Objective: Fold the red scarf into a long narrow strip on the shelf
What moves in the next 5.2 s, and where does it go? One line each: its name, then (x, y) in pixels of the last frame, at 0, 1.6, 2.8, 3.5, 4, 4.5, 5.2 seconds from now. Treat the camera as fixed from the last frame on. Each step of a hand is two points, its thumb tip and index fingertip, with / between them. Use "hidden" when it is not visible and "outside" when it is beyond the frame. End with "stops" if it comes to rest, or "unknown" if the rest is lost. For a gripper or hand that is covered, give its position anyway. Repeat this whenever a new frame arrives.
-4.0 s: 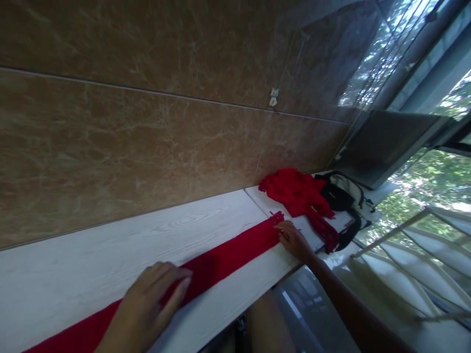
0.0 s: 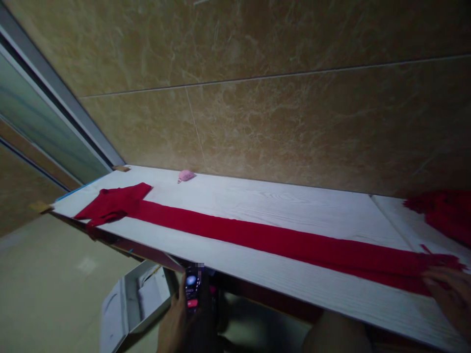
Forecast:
long red fringed scarf: (265, 237) (284, 248) (290, 266) (309, 273) (261, 229) stops
left hand: (192, 303)/(183, 278) (294, 269)/(294, 250) (343, 271)/(349, 268) (357, 273)/(361, 269) (356, 279)/(363, 259) (371, 286)/(373, 262) (323, 255)/(327, 237)
right hand: (423, 284)/(417, 277) (438, 280)/(420, 271) (454, 311)/(431, 296) (464, 278)/(443, 254) unknown

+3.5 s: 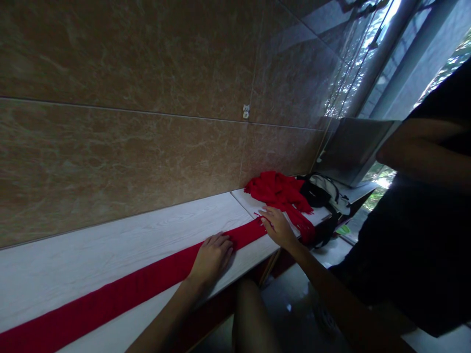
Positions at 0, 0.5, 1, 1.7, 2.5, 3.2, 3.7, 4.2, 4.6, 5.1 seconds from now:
long red fringed scarf: (147, 282) (87, 278) stops
left hand: (230, 248)/(233, 243) (234, 252)/(235, 236) (238, 250)/(237, 234) (212, 251)/(213, 235) (209, 261)/(218, 244) (211, 259)/(218, 243) (210, 258)/(218, 241) (188, 267)/(193, 245) (181, 273)/(185, 247) (164, 284)/(171, 272)

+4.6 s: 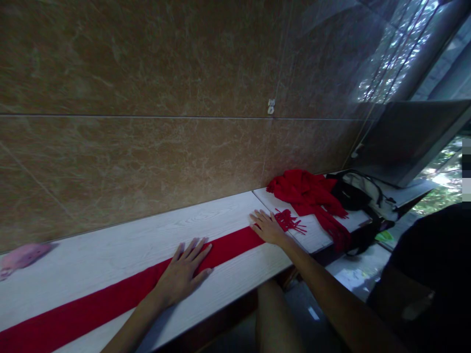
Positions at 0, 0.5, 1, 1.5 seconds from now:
long red fringed scarf: (136, 288) (136, 288) (143, 272) (136, 271)
left hand: (208, 270)/(211, 246) (194, 280)/(199, 269) (184, 284)/(186, 278) (184, 282)/(187, 278)
right hand: (250, 226)/(248, 216) (269, 219)/(263, 216) (286, 231)/(281, 232) (284, 229)/(280, 231)

